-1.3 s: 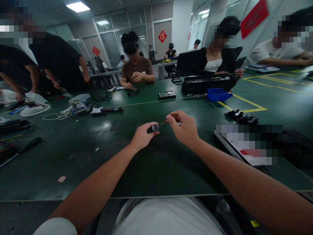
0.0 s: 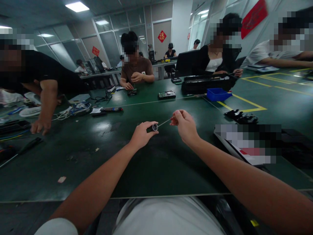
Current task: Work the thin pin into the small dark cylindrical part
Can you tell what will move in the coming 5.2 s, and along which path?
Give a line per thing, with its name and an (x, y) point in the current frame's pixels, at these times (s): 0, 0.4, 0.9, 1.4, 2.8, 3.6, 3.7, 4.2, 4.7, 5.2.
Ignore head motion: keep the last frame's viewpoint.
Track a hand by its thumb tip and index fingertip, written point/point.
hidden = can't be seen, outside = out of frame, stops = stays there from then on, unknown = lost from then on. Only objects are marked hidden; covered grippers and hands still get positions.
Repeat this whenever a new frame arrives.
right hand: (176, 110)/(174, 114) (172, 113)/(170, 115) (170, 113)/(170, 118) (168, 115)/(168, 120) (167, 114)/(168, 119) (169, 116)/(165, 116) (169, 116)/(166, 114) (174, 110)/(172, 116) (167, 115)/(168, 119) (169, 117)/(165, 116)

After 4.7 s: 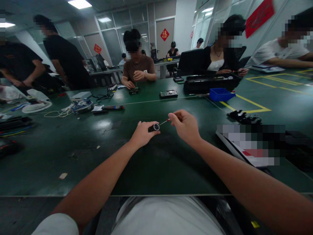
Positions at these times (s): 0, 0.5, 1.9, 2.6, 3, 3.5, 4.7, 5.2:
left hand: (160, 132)/(159, 124) (159, 132)/(158, 123) (159, 132)/(158, 124) (158, 131)/(158, 124) (156, 127)/(156, 119) stops
right hand: (169, 114)/(170, 118) (171, 116)/(167, 115) (168, 114)/(170, 118) (168, 117)/(163, 113) (176, 108)/(173, 114) (173, 111)/(171, 113) (168, 114)/(167, 113) (172, 112)/(167, 111)

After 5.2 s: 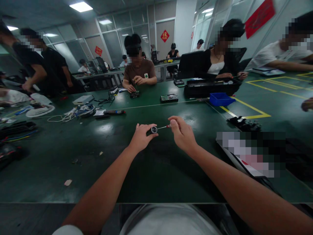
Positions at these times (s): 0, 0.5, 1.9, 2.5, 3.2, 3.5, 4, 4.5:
small dark cylinder with silver rim: (153, 131) (153, 132) (152, 132) (151, 132) (150, 130) (151, 131) (152, 140) (147, 133)
left hand: (157, 135)/(156, 126) (156, 136)/(157, 128) (156, 136)/(155, 128) (156, 135)/(155, 128) (154, 134)/(154, 127) (154, 135)/(153, 130) (157, 144)/(157, 138) (151, 136)/(152, 133)
right hand: (173, 122)/(168, 120) (175, 118)/(173, 124) (170, 123)/(168, 125) (169, 124)/(168, 125) (169, 124)/(167, 126) (171, 122)/(169, 126) (175, 119)/(173, 123) (176, 119)/(173, 123)

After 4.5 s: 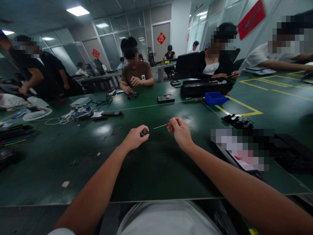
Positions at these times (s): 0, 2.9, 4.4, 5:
right hand: (171, 118)/(169, 122) (169, 120)/(168, 123) (166, 123)/(165, 124) (165, 125)/(164, 125)

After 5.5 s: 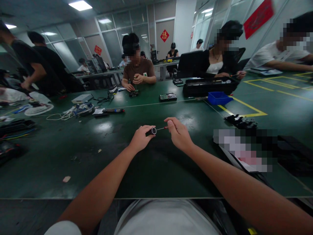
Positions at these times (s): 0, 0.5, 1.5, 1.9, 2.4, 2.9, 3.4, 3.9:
small dark cylinder with silver rim: (152, 132) (152, 132) (150, 130) (151, 130) (152, 130) (154, 133) (161, 142) (120, 127)
thin metal pin tool with red handle: (165, 128) (167, 126) (165, 126) (165, 126) (167, 126) (171, 121) (169, 123) (169, 124)
left hand: (154, 135)/(156, 127) (154, 135)/(157, 127) (153, 134)/(155, 125) (154, 134)/(155, 126) (154, 134)/(156, 125) (159, 136)/(159, 131) (165, 145)/(166, 142) (125, 121)/(124, 119)
right hand: (168, 122)/(164, 121) (173, 116)/(172, 122) (168, 123)/(166, 123) (169, 122)/(168, 120) (174, 116)/(172, 121) (180, 114)/(176, 117) (177, 115)/(174, 118) (176, 116)/(173, 119)

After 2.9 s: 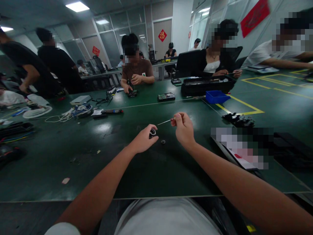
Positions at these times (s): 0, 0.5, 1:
small dark cylinder with silver rim: (152, 133) (159, 141) (118, 127)
left hand: (157, 136)/(157, 130) (163, 145)/(164, 142) (123, 122)/(122, 120)

